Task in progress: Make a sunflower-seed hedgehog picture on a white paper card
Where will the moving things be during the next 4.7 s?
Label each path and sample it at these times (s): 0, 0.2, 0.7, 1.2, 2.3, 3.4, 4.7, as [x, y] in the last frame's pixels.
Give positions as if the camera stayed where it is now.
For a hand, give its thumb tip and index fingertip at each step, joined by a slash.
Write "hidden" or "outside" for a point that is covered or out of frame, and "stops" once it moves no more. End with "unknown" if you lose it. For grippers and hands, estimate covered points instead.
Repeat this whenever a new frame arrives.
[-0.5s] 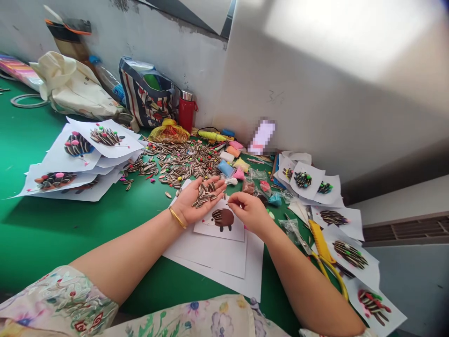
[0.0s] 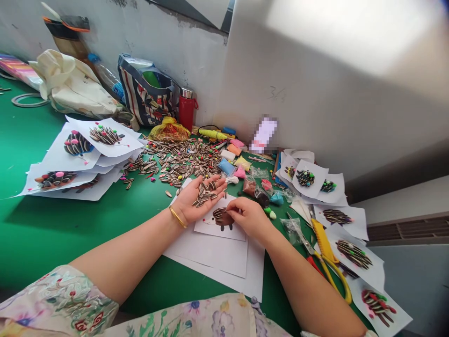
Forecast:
handful of sunflower seeds: [206, 193] [206, 192] [206, 192] [206, 193] [212, 203] [206, 192] [208, 196]
striped sunflower seed: hidden hidden hidden hidden [219, 196] [226, 209] hidden
left hand: [203, 177]/[217, 175] [203, 177]/[217, 175] [203, 177]/[218, 175] [203, 177]/[218, 175] [217, 185]/[232, 186] [203, 178]/[217, 175] [207, 179]/[223, 177]
right hand: [232, 211]/[227, 213] [231, 212]/[225, 214] [229, 212]/[224, 214] [227, 211]/[223, 215] [226, 198]/[219, 193] [232, 208]/[227, 208] [229, 204]/[222, 205]

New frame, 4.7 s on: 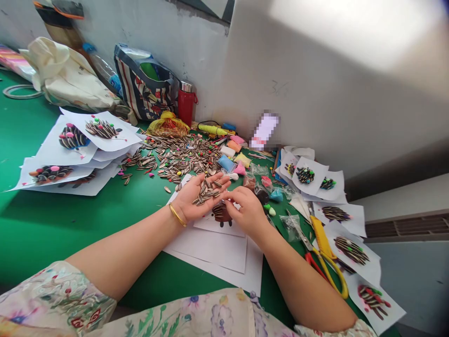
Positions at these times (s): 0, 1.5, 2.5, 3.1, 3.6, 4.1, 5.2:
striped sunflower seed: hidden [223, 196] [227, 206] [224, 207] [223, 207] [223, 202] [225, 200]
left hand: [206, 175]/[222, 173] [214, 180]/[229, 177] [207, 176]/[221, 173] stops
right hand: [228, 200]/[221, 201] [227, 199]/[226, 201] [233, 207]/[231, 211] [229, 208]/[227, 213] [228, 208]/[226, 212] [227, 201]/[224, 203] [229, 198]/[229, 201]

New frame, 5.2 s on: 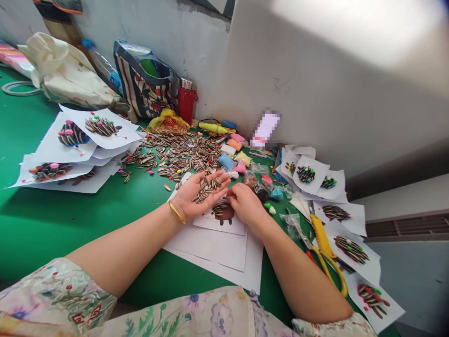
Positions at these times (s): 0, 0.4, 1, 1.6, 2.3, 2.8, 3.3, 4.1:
striped sunflower seed: [225, 198] [224, 199] [224, 201] [223, 202] [225, 208] [231, 207] [227, 208] [223, 208]
right hand: [229, 196]/[229, 199] [230, 201]/[225, 204] [228, 201]/[226, 206] [227, 202]/[223, 207] [229, 208]/[227, 208] [235, 208]/[233, 210] [232, 207]/[229, 210] [228, 208]/[225, 211]

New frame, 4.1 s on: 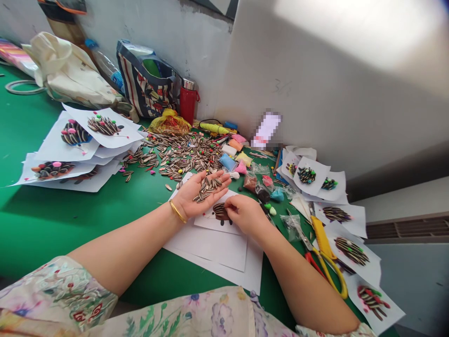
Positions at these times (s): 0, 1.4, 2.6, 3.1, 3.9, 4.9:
handful of sunflower seeds: [207, 188] [204, 198] [208, 188] [208, 188] [209, 190] [211, 191]
right hand: [229, 208]/[225, 211] [213, 191]/[205, 189] [233, 212]/[230, 215] [231, 210]/[228, 214] [232, 205]/[229, 209] [232, 196]/[229, 198]

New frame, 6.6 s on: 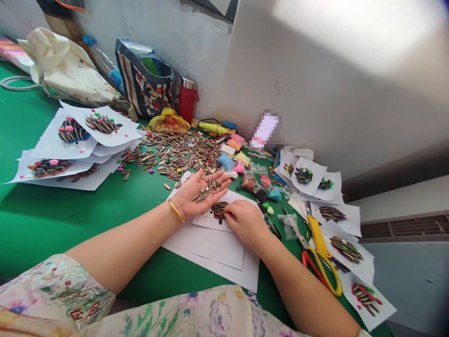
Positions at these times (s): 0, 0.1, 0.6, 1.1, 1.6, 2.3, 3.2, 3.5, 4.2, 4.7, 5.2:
handful of sunflower seeds: [207, 190] [206, 190] [202, 198] [208, 192] [208, 190] [207, 191] [208, 191] [207, 191] [203, 199] [205, 198] [209, 190]
striped sunflower seed: hidden hidden hidden [220, 187] [224, 218] [220, 217] [217, 217] hidden hidden hidden hidden
right hand: [226, 212]/[223, 215] [227, 212]/[224, 214] [211, 192]/[203, 191] [227, 191]/[223, 192] [229, 216]/[224, 217] [224, 216]/[220, 219] [220, 216]/[218, 219] [223, 213]/[221, 216] [203, 202]/[200, 201] [211, 193]/[207, 196] [233, 214]/[227, 214]

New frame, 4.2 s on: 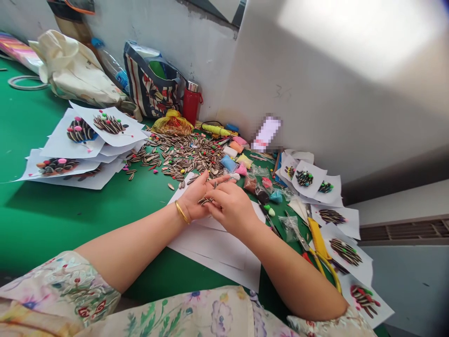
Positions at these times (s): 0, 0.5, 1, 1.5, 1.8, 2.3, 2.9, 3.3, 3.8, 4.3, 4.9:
handful of sunflower seeds: [206, 199] [209, 199] [213, 191] [212, 191] [212, 191] [213, 191] [214, 195] [214, 196] [215, 195] [218, 194] [214, 192]
striped sunflower seed: hidden hidden hidden hidden hidden hidden hidden hidden hidden [230, 183] [230, 217]
right hand: [208, 202]/[204, 201] [216, 193]/[211, 196] [236, 215]/[231, 215] [232, 215]/[230, 218] [230, 215]/[228, 218] [230, 216]/[227, 219] [225, 191]/[220, 187] [225, 185]/[217, 185] [227, 182]/[221, 185] [235, 182]/[230, 183] [237, 215]/[232, 216]

